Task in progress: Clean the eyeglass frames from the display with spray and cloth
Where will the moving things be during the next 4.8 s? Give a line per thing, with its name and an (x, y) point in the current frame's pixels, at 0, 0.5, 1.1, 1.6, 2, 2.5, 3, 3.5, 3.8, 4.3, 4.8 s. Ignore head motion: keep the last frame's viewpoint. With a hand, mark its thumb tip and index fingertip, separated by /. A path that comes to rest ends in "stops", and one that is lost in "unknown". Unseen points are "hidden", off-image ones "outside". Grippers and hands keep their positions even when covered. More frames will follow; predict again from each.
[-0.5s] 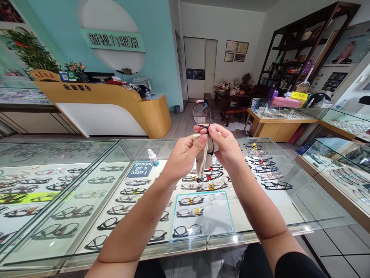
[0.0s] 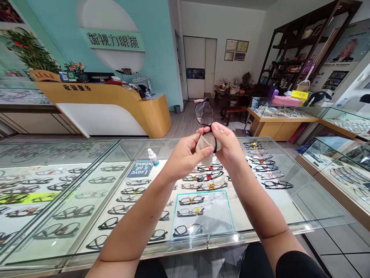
beige cleaning cloth: (206, 145) (200, 146) (208, 144) (203, 150) (211, 146) (204, 149) (209, 146) (202, 154) (209, 147) (186, 136) (178, 132)
black eyeglasses with blue temples: (208, 127) (203, 131) (212, 127) (204, 132) (214, 126) (204, 131) (212, 125) (204, 132) (213, 123) (225, 116) (219, 121)
left hand: (219, 149)/(214, 143) (208, 139)/(207, 140) (213, 146)/(214, 136) (206, 136)/(204, 149) (215, 146)/(218, 135) (211, 142)/(210, 137) (213, 144)/(218, 134) (200, 135)/(206, 138) (202, 131)/(211, 137) (169, 115)/(183, 126) (154, 109)/(171, 119)
right hand: (210, 123)/(206, 132) (205, 129)/(202, 139) (214, 125)/(213, 134) (206, 131)/(206, 139) (216, 123)/(217, 133) (207, 128)/(203, 136) (215, 123)/(215, 132) (206, 131)/(202, 139) (214, 121)/(212, 130) (230, 114)/(224, 121) (225, 117)/(220, 126)

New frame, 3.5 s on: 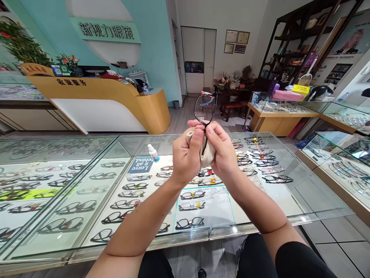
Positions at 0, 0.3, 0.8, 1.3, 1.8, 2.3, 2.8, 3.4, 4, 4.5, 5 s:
beige cleaning cloth: (203, 149) (210, 141) (187, 131) (179, 127) (173, 135) (173, 142) (152, 132) (161, 132) stops
black eyeglasses with blue temples: (205, 126) (215, 117) (227, 110) (221, 115) (215, 137) (218, 141) (200, 119) (204, 112) stops
left hand: (201, 129)/(208, 133) (204, 125)/(213, 132) (169, 109)/(184, 120) (153, 102)/(171, 113) (206, 151)/(191, 115) (208, 150)/(196, 126) (188, 131)/(170, 113) (192, 128)/(171, 104) (191, 123)/(173, 106) (192, 124)/(174, 103) (192, 121)/(173, 107)
right hand: (208, 125)/(204, 134) (216, 115)/(213, 124) (233, 107)/(226, 114) (227, 110)/(222, 120) (216, 136)/(220, 144) (227, 131)/(219, 145) (218, 134)/(227, 110) (220, 126)/(228, 106) (222, 125)/(228, 106) (224, 125)/(229, 106) (224, 123)/(230, 106)

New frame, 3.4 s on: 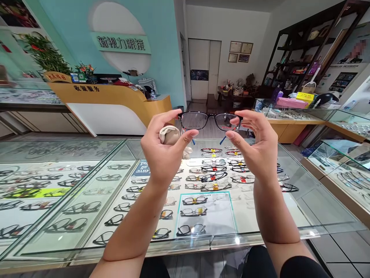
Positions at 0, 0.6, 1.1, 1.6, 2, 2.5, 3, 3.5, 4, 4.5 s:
left hand: (199, 134)/(181, 112) (199, 129)/(182, 113) (199, 130)/(184, 111) (199, 127)/(182, 114) (198, 126)/(181, 113) (197, 125)/(181, 114) (199, 130)/(176, 114) (202, 132)/(177, 115) (198, 127)/(178, 110) (200, 128)/(173, 108)
right hand: (226, 132)/(233, 114) (227, 131)/(233, 114) (229, 131)/(234, 114) (229, 130)/(235, 114) (231, 130)/(236, 112) (231, 130)/(234, 111) (230, 130)/(229, 111) (230, 130)/(230, 111) (231, 131)/(235, 108) (227, 131)/(231, 107)

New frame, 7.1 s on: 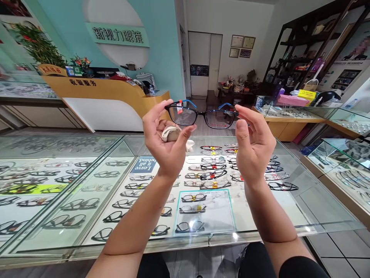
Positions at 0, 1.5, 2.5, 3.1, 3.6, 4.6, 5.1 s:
beige cleaning cloth: (172, 135) (177, 139) (187, 168) (181, 181) stops
black eyeglasses with blue temples: (202, 116) (205, 120) (207, 149) (206, 175) (251, 187) (250, 183) (250, 183)
left hand: (200, 128)/(168, 106) (201, 132)/(176, 104) (204, 133)/(211, 145) (216, 150)/(215, 159) (186, 166)/(191, 172) (177, 166)/(185, 167) (178, 167)/(186, 166)
right hand: (240, 124)/(234, 108) (236, 120)/(229, 117) (211, 146)/(206, 135) (215, 165)/(212, 164) (248, 179)/(247, 178) (249, 181)/(248, 180) (249, 176)/(247, 173)

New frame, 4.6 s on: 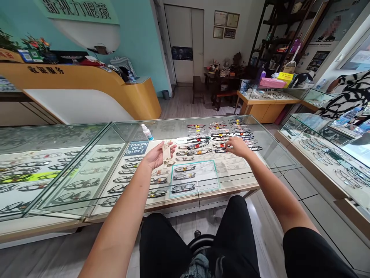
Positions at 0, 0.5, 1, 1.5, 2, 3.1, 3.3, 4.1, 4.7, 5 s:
beige cleaning cloth: (167, 152) (167, 152) (166, 153) (166, 153) (163, 151) (157, 148) stops
black eyeglasses with blue temples: (224, 148) (224, 147) (222, 137) (222, 137) (222, 137) (222, 137) (222, 137) (222, 137) (222, 137) hidden
thin dark-rimmed eyeglasses with red tag: hidden hidden (221, 138) (214, 127) (194, 126) (190, 133) (191, 133) stops
left hand: (165, 142)/(172, 142) (165, 142)/(173, 142) (168, 145)/(173, 143) (167, 144)/(172, 142) (173, 136)/(169, 135) (192, 136)/(189, 139) (193, 137)/(189, 140) (194, 138)/(188, 137) (185, 132)/(183, 133) (177, 129)/(178, 130)
right hand: (226, 149)/(225, 149) (225, 145)/(225, 143) (223, 143)/(222, 141) (218, 131)/(217, 130) (195, 127)/(195, 126) (193, 133)/(194, 134) (193, 134)/(195, 134) (193, 136)/(196, 137) stops

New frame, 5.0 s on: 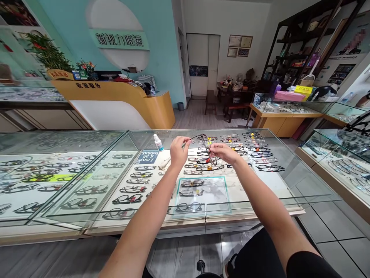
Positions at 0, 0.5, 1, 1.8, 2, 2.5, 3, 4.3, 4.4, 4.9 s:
thin dark-rimmed eyeglasses with red tag: (206, 148) (206, 149) (204, 154) (211, 141) (211, 139) (219, 135) (208, 141) (210, 137) (208, 139) (205, 141)
small white spray bottle with blue liquid: (158, 142) (158, 142) (158, 142) (158, 142) (158, 142) (158, 142) (158, 142) (184, 142) (184, 144) (191, 146)
left hand: (189, 141)/(191, 141) (193, 142)/(193, 143) (194, 150)/(195, 148) (206, 150)/(209, 147) (208, 151)/(208, 149) (206, 150)/(207, 150) (198, 144)/(198, 135) (177, 133)/(187, 142) (172, 131)/(188, 146) (191, 138)/(193, 147)
right hand: (209, 150)/(212, 152) (208, 150)/(210, 153) (213, 152)/(215, 154) (214, 141)/(215, 143) (214, 140)/(215, 144) (220, 136)/(220, 138) (213, 144)/(217, 148) (209, 143)/(212, 144) (207, 145)/(209, 146) (202, 149)/(204, 151)

